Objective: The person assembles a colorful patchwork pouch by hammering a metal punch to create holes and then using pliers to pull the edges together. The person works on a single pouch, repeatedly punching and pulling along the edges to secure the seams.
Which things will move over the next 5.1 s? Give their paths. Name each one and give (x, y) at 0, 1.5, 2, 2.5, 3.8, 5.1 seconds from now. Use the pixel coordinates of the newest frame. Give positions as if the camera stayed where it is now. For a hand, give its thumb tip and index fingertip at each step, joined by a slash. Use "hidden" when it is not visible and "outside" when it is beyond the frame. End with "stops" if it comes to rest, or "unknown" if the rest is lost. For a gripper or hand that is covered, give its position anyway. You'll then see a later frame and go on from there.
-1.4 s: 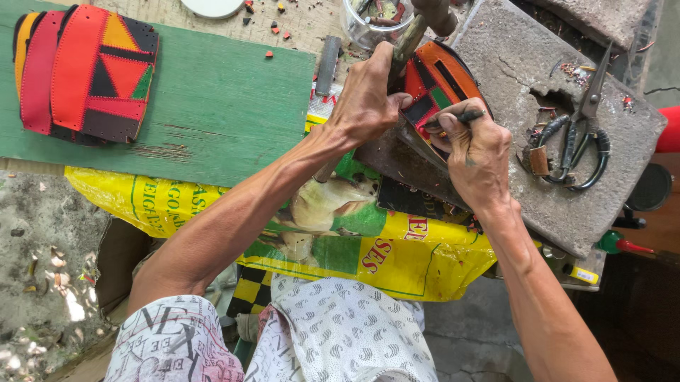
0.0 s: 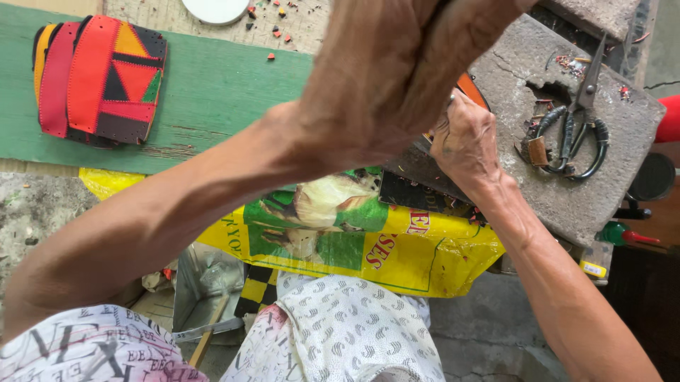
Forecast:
ball-peen hammer: hidden (368, 74) (371, 63) (376, 56) (376, 54) (469, 71)
metal hole punch: (448, 102) (485, 155) (496, 132) (455, 108) stops
patchwork leather pouch with zipper slot: (463, 91) (455, 96) (439, 83) (434, 79) (433, 80) (443, 84)
left hand: (455, 52)/(460, 31) (397, 91)/(377, 84) (398, 99)/(375, 70) (403, 95)/(380, 58) (400, 84)/(379, 55) (450, 102)/(418, 81)
right hand: (435, 102)/(433, 101) (482, 146)/(473, 150) (494, 124)/(487, 129) (445, 106)/(444, 109) (434, 104)/(442, 108) (438, 112)/(441, 105)

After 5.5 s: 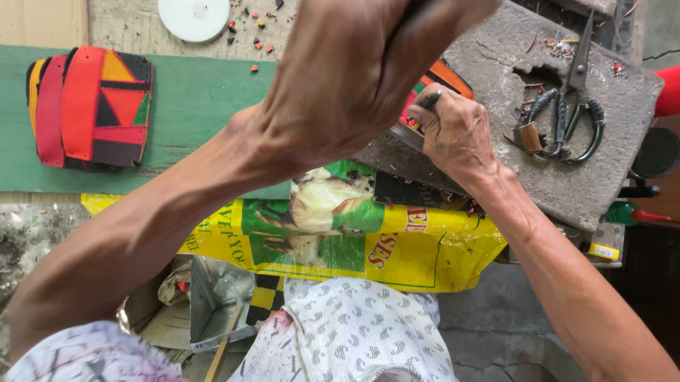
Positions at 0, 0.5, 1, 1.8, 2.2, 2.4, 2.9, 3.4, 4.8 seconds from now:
ball-peen hammer: (412, 75) (388, 80) (379, 97) (377, 96) (377, 97) (397, 72) (467, 45) (442, 80) (352, 67)
metal hole punch: (427, 103) (431, 94) (442, 95) (446, 105) (439, 106) (442, 106) (443, 107) (442, 107) (457, 109)
patchwork leather pouch with zipper slot: (433, 87) (418, 79) (414, 80) (414, 79) (414, 78) (423, 78) (433, 82) (420, 72) (416, 80)
left hand: (435, 32)/(432, 27) (375, 107)/(352, 110) (366, 122)/(344, 113) (365, 121)/(342, 111) (364, 116)/(342, 111) (393, 95)/(367, 88) (442, 87)/(412, 74) (419, 109)/(392, 95) (394, 90)/(354, 86)
right hand: (414, 109)/(425, 110) (420, 107)/(424, 100) (422, 94)/(433, 106) (436, 104)/(436, 108) (425, 106)/(433, 111) (424, 107)/(432, 111) (431, 110)/(433, 104) (429, 113)/(431, 108) (456, 96)/(451, 106)

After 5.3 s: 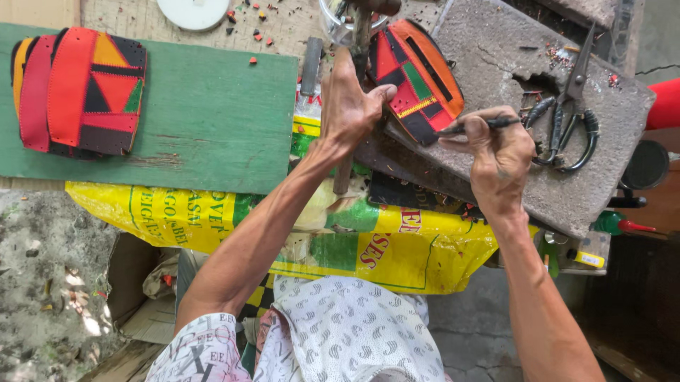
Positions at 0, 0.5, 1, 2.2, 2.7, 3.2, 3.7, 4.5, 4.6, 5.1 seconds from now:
ball-peen hammer: (359, 62) (380, 53) (379, 51) (488, 90) (472, 104) (427, 89) (398, 110) (399, 110) (398, 112) (459, 83)
metal hole punch: (477, 126) (453, 130) (450, 129) hidden (453, 129) (445, 130) (458, 119) (452, 119) (451, 124) (444, 121)
left hand: (391, 87)/(360, 54) (388, 81)/(367, 70) (389, 85)/(366, 72) (454, 126)/(422, 111) (450, 130)/(427, 106) (392, 114)/(377, 114) (363, 131)/(357, 123) (363, 136)/(357, 122) (364, 125)/(356, 123) (442, 113)/(405, 102)
right hand: (472, 119)/(468, 124) (441, 127)/(439, 128) (438, 127)/(437, 128) (437, 128)/(439, 129) (436, 132)/(443, 135) (430, 130)/(441, 132) (451, 117)/(447, 120) (437, 120)/(438, 123) (432, 120)/(439, 124) (425, 123)/(434, 126)

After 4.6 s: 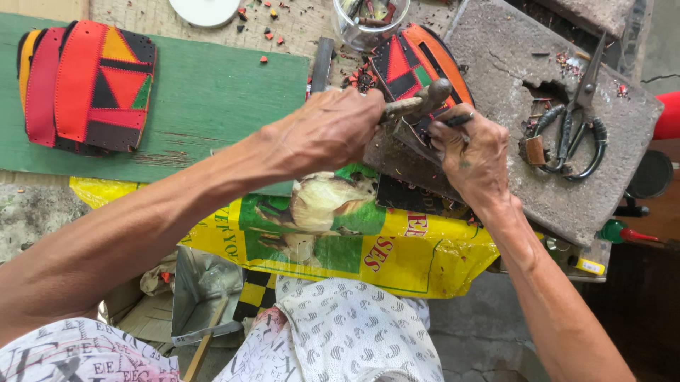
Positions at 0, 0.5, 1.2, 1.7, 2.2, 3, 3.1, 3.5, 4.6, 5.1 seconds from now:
ball-peen hammer: (399, 108) (463, 78) (440, 102) (396, 105) (387, 104) (369, 66) (365, 71) (351, 114) (332, 112) (427, 79)
metal hole punch: (453, 122) (446, 119) (442, 121) (475, 127) (453, 113) (448, 113) (451, 113) (437, 115) (443, 105) (433, 104)
left hand: (365, 121)/(357, 118) (444, 109)/(407, 97) (422, 119)/(400, 105) (362, 118)/(358, 110) (361, 116)/(352, 114) (361, 86)/(339, 84) (359, 91)/(335, 89) (347, 133)/(332, 128) (332, 131)/(314, 128) (416, 98)/(386, 89)
right hand: (433, 117)/(440, 122) (427, 121)/(436, 123) (429, 122)/(436, 119) (456, 107)/(453, 115) (448, 114)/(444, 118) (435, 112)/(437, 115) (435, 111)/(436, 116) (427, 115)/(429, 115) (432, 103)/(432, 108) (424, 103)/(431, 104)

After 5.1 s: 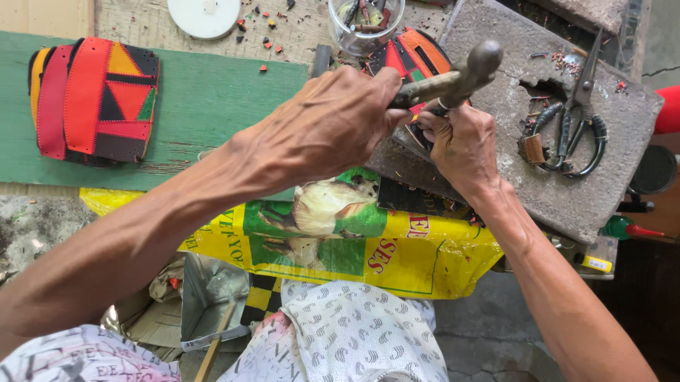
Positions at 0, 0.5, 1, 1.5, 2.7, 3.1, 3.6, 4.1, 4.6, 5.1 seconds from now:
ball-peen hammer: (422, 91) (462, 53) (421, 82) (411, 80) (449, 92) (420, 96) (228, 142) (223, 140) stops
metal hole punch: (430, 111) (433, 115) (431, 110) (441, 111) (440, 115) (436, 120) (459, 125) (476, 114) (460, 124) (445, 120)
patchwork leather pouch with zipper slot: (416, 76) (430, 109) (416, 80) (415, 84) (416, 73) (414, 86) (417, 82) (403, 81) (401, 72) (405, 76)
left hand: (411, 110)/(382, 101) (442, 87)/(406, 79) (401, 113)/(374, 92) (393, 109)/(361, 92) (416, 117)/(392, 107) (400, 115)/(382, 108) (250, 148)/(235, 130) (394, 104)/(380, 68) (398, 101)/(378, 54) (396, 95)/(378, 58)
right hand: (421, 111)/(429, 112) (424, 113)/(427, 115) (421, 111)/(430, 111) (433, 109)/(433, 112) (426, 118)/(430, 120) (420, 122)/(427, 121) (461, 116)/(451, 126) (483, 106)/(469, 109) (452, 120)/(450, 118) (431, 120)/(432, 120)

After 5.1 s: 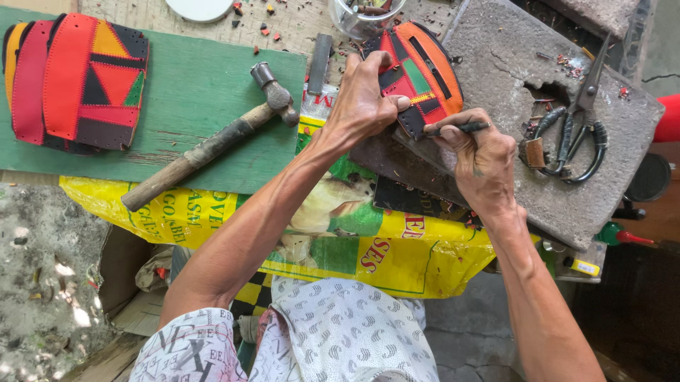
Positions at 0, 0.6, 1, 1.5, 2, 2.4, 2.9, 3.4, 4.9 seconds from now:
ball-peen hammer: (223, 139) (223, 139) (231, 143) (348, 101) (502, 90) (528, 71) (401, 123) (388, 115) (429, 84)
metal hole punch: (457, 128) (452, 129) (456, 126) (452, 128) (455, 131) (456, 131) (457, 130) (477, 131) (448, 123)
patchwork leather pouch with zipper slot: (415, 81) (418, 80) (417, 85) (426, 91) (417, 59) (408, 52) (421, 85) (421, 85) (427, 87)
left hand: (404, 100)/(388, 60) (406, 103)/(390, 56) (266, 147)/(245, 108) (349, 126)/(327, 132) (472, 133)/(435, 119) (499, 120)/(466, 105) (373, 145)/(363, 142) (358, 141)/(351, 128) (417, 118)/(386, 107)
right hand: (443, 128)/(444, 128) (431, 126)/(439, 126) (437, 128)/(442, 129) (432, 129)/(442, 129) (428, 132)/(441, 131) (439, 130)/(439, 128) (435, 129)/(454, 140) (465, 130)/(460, 126) (428, 120)/(436, 122)

